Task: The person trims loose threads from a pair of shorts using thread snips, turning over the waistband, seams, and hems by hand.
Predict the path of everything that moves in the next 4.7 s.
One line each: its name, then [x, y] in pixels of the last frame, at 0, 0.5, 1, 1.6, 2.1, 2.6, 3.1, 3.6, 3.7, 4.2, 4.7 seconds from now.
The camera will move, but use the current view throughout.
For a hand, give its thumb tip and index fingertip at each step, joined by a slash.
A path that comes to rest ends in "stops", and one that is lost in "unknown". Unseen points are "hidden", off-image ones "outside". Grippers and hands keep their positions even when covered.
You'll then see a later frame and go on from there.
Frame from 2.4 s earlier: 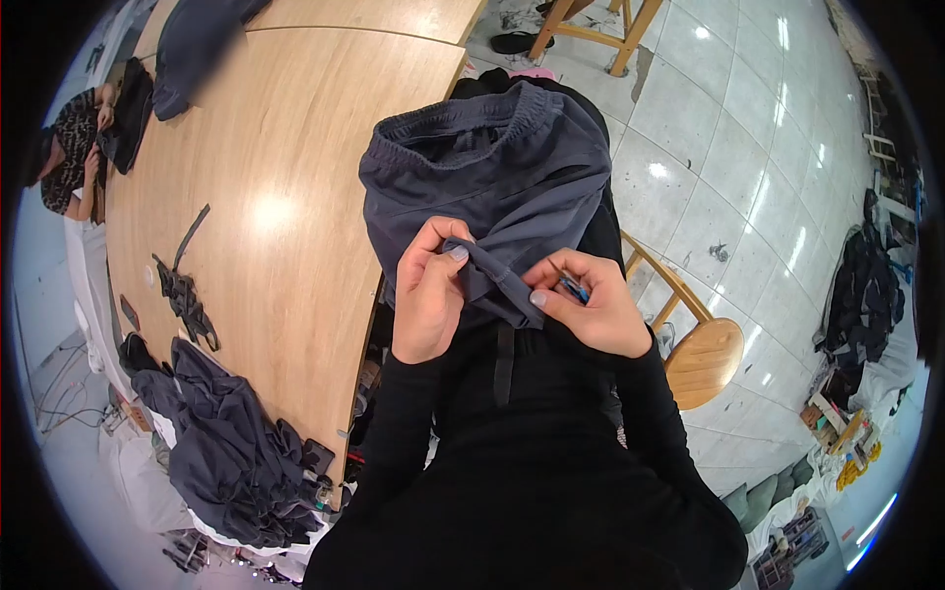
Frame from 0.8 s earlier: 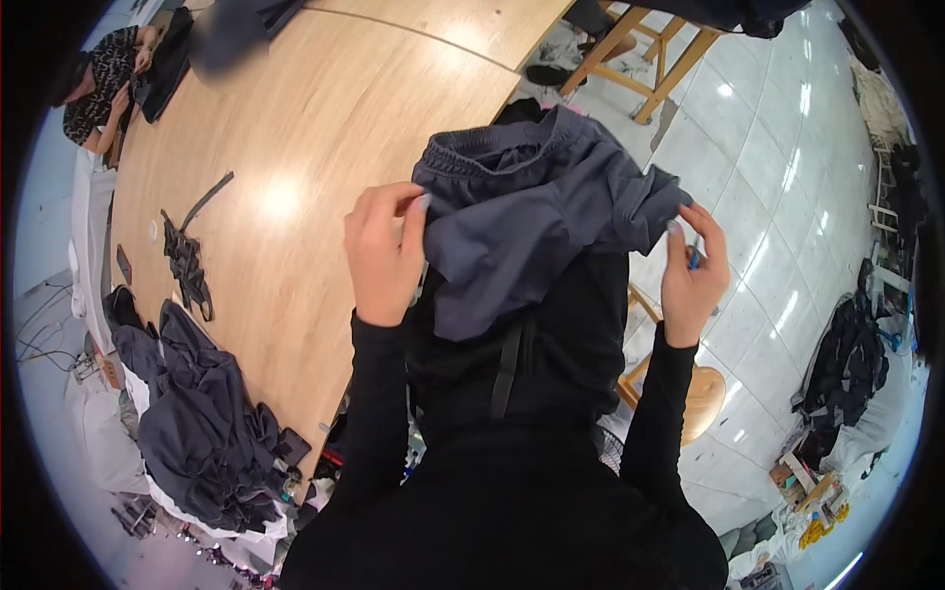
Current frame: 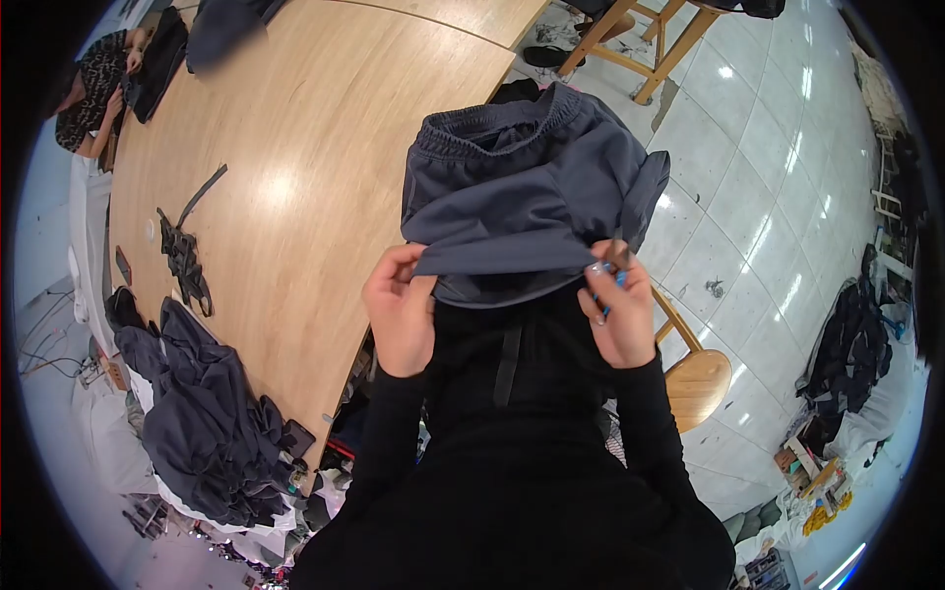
dark gray shorts: [524, 199] [527, 206] [531, 198] [537, 189] stops
blue thread snips: [620, 271] [638, 269] [638, 274] [640, 277] [593, 300] [592, 299] [590, 300] [599, 297] [591, 301] [619, 296] [635, 287]
left hand: [431, 262]/[430, 248] [401, 251]/[440, 232] [452, 262]/[447, 237] [543, 288]/[543, 260] [536, 281]/[533, 258] [536, 282]/[528, 260] [536, 285]/[529, 262] [535, 283]/[526, 258] [536, 285]/[527, 260] [547, 285]/[539, 262] [544, 288]/[517, 236]
right hand: [592, 269]/[592, 257] [623, 271]/[614, 253] [589, 283]/[583, 238] [604, 280]/[608, 248] [560, 297]/[598, 271] [557, 294]/[594, 273] [562, 292]/[594, 285] [570, 290]/[601, 280] [561, 294]/[592, 281] [589, 261]/[601, 256] [580, 264]/[594, 239]

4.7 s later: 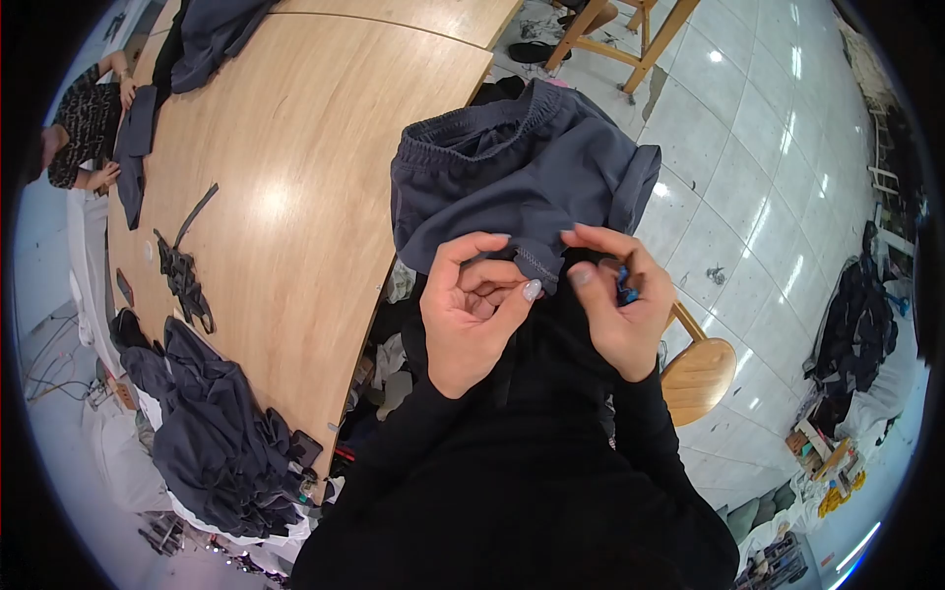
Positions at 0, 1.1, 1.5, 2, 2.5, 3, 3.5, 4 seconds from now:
dark gray shorts: [520, 183] [500, 202] [504, 202] [502, 187] [508, 196] [521, 189] [514, 241] [534, 224]
blue thread snips: [625, 283] [636, 294] [621, 285] [602, 309] [587, 288] [675, 270] [787, 303] [768, 272]
left hand: [531, 289]/[500, 238] [423, 293]/[431, 265] [435, 285]/[429, 262] [487, 271]/[496, 234] [495, 261]/[507, 294] [411, 182]/[396, 139] [286, 237]/[318, 237] [371, 245]/[339, 174]
right hand: [566, 262]/[579, 236] [619, 269]/[623, 261] [588, 276]/[596, 270] [545, 290]/[556, 251] [548, 272]/[545, 289] [648, 241]/[635, 240] [785, 263]/[768, 270] [761, 236]/[747, 242]

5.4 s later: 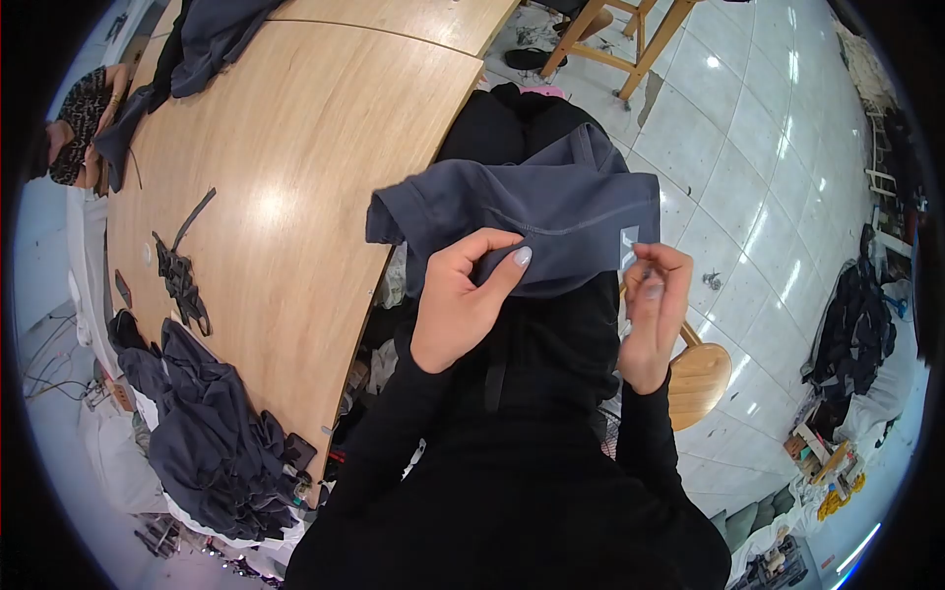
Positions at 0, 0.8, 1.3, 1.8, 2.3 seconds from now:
blue thread snips: hidden [574, 289] [585, 310] [601, 293] [614, 288]
left hand: [526, 259]/[526, 248] [519, 285]/[522, 274] [525, 292]/[527, 275] [524, 289]/[521, 274] [519, 286]/[516, 274]
right hand: [640, 276]/[641, 254] [543, 287]/[575, 256] [542, 289]/[568, 261] [569, 264]/[582, 258] [572, 253]/[595, 253]

